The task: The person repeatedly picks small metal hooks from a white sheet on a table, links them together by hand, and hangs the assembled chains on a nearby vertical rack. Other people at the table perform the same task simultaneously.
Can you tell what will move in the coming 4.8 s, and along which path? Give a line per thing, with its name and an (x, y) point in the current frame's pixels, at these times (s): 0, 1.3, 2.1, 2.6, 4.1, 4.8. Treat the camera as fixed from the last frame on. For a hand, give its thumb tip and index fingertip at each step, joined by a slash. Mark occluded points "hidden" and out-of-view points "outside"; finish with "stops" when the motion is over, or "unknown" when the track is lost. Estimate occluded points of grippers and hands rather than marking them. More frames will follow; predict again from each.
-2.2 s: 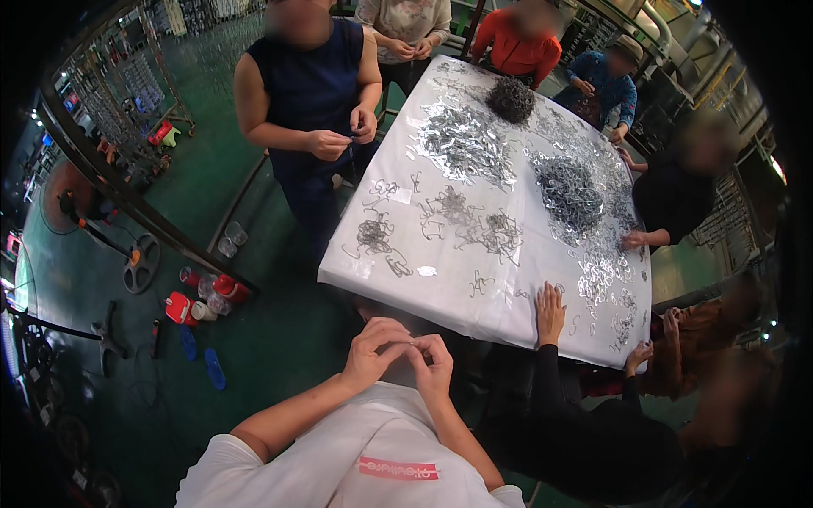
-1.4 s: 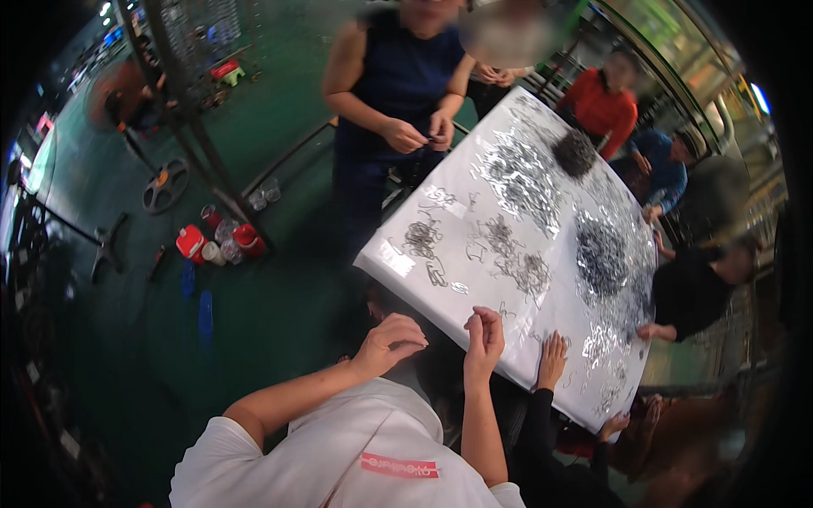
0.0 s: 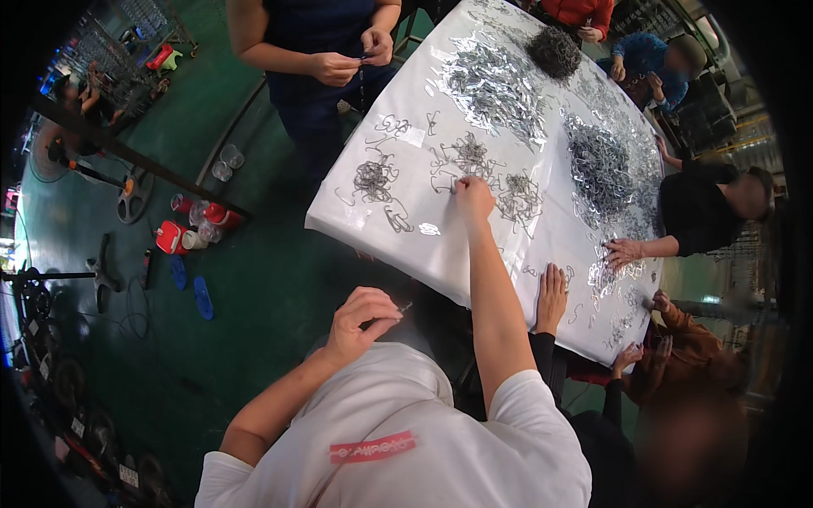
chain of metal hooks and plates: (405, 309) (400, 318) (420, 319) (439, 312) (426, 301) (426, 293)
bent wire hook: (456, 185) (427, 274) (427, 318) hidden hidden hidden
small flat silver plate: hidden hidden hidden (429, 230) (426, 298) (426, 303)
left hand: (395, 322)/(397, 316) (393, 321)/(393, 316) (413, 322)/(421, 313) (427, 239)/(430, 231) (416, 302)/(423, 298) (421, 308)/(426, 300)
right hand: (461, 184)/(461, 182) (433, 264)/(432, 260) (430, 322)/(433, 324) (430, 324)/(438, 324) (448, 295)/(455, 284) (473, 206)/(472, 203)

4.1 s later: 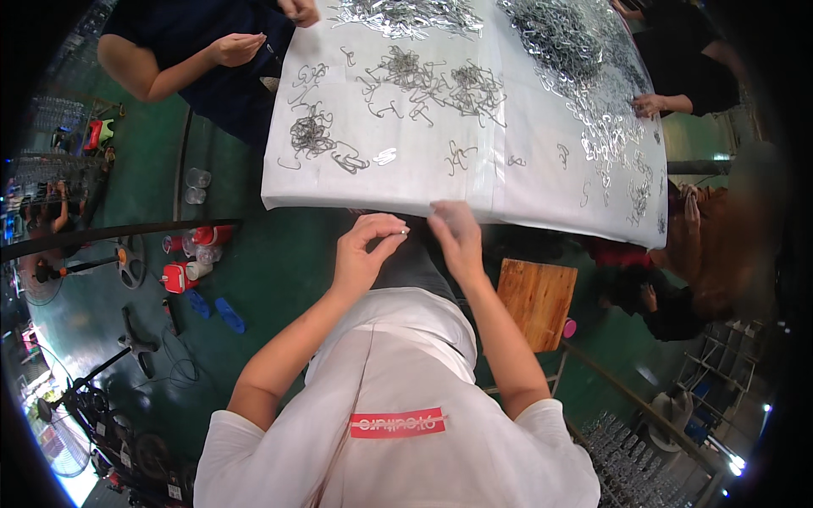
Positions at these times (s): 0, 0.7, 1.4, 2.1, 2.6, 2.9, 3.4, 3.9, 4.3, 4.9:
chain of metal hooks and plates: (405, 232) (401, 225) (404, 245) (410, 237) (413, 230) (412, 232) (408, 227) (407, 224) (405, 213) (400, 226)
bent wire hook: hidden (422, 116) (431, 206) (417, 234) hidden hidden hidden hidden hidden hidden
bent wire hook: hidden hidden hidden hidden hidden hidden hidden hidden (441, 120) (446, 157)
small flat silver plate: hidden hidden hidden hidden hidden (389, 155) (417, 207) (407, 219) (404, 212) (398, 225)
left hand: (396, 238)/(401, 231) (401, 242)/(402, 232) (400, 251)/(402, 242) (402, 238)/(406, 223) (388, 152)/(387, 146) (383, 152)/(388, 141) (409, 212)/(415, 202) (396, 222)/(401, 212) (397, 226)/(400, 214) (394, 233)/(394, 220)
right hand: (430, 217)/(433, 203) (428, 116)/(426, 114) (437, 205)/(434, 207) (420, 238)/(423, 234) (417, 242)/(420, 236) (413, 240)/(415, 234) (410, 232)/(415, 226) (404, 235)/(409, 226) (444, 127)/(446, 126) (450, 147)/(447, 151)

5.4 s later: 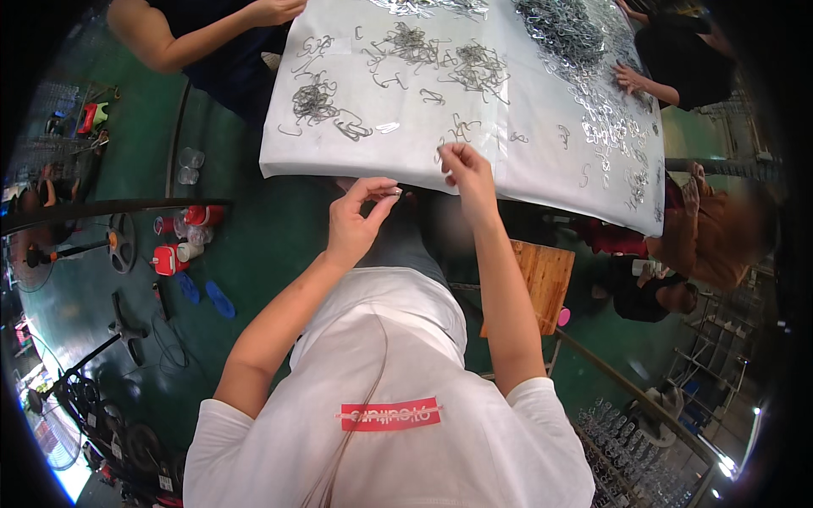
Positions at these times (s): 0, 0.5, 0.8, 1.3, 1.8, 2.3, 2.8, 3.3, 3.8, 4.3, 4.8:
chain of metal hooks and plates: (398, 193) (404, 198) (393, 204) (407, 195) (403, 202) (419, 190) (419, 189) (409, 182) (416, 200) (414, 203) (432, 197)
bent wire hook: (440, 152) (411, 191) hidden hidden hidden hidden hidden hidden hidden hidden hidden
bent wire hook: (432, 97) (432, 97) (432, 97) (432, 97) (432, 97) (432, 97) (432, 97) (432, 97) (433, 98) (436, 184) (443, 192)
small flat silver plate: hidden hidden hidden (392, 130) (417, 161) (421, 182) (419, 189) (413, 191) (416, 201) (412, 201) hidden
left hand: (391, 199)/(391, 182) (393, 207)/(392, 187) (377, 168)/(377, 156) (391, 135)/(388, 130) (409, 166)/(412, 157) (410, 188)/(412, 179) (411, 196)/(414, 188) (409, 198)/(409, 188) (410, 205)/(412, 196) (405, 211)/(409, 201) (425, 205)/(433, 190)
right hand: (442, 149)/(439, 153) (414, 194)/(412, 192) (404, 209)/(407, 206) (405, 208)/(408, 204) (412, 204)/(415, 200) (416, 199)/(421, 194) (423, 103)/(423, 102) (436, 101)/(439, 99) (437, 97)/(440, 95) (436, 180)/(433, 181) (442, 199)/(444, 193)

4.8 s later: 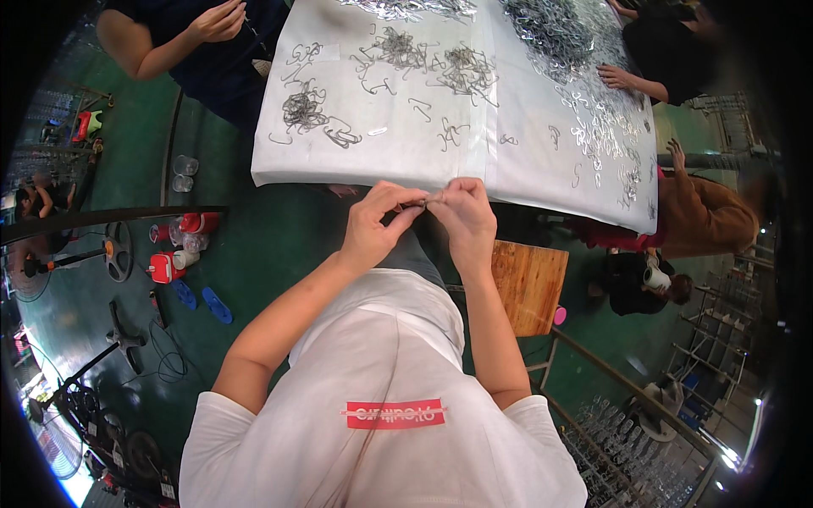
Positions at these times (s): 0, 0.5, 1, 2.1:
small flat silver plate: (377, 131) (377, 133) (419, 162) (410, 200)
left hand: (414, 211)/(422, 196) (377, 138)/(373, 127) (411, 168)/(412, 164) (404, 209)/(408, 199)
right hand: (431, 205)/(433, 199) (418, 222)/(423, 214) (412, 203)/(414, 196) (421, 124)/(427, 123)

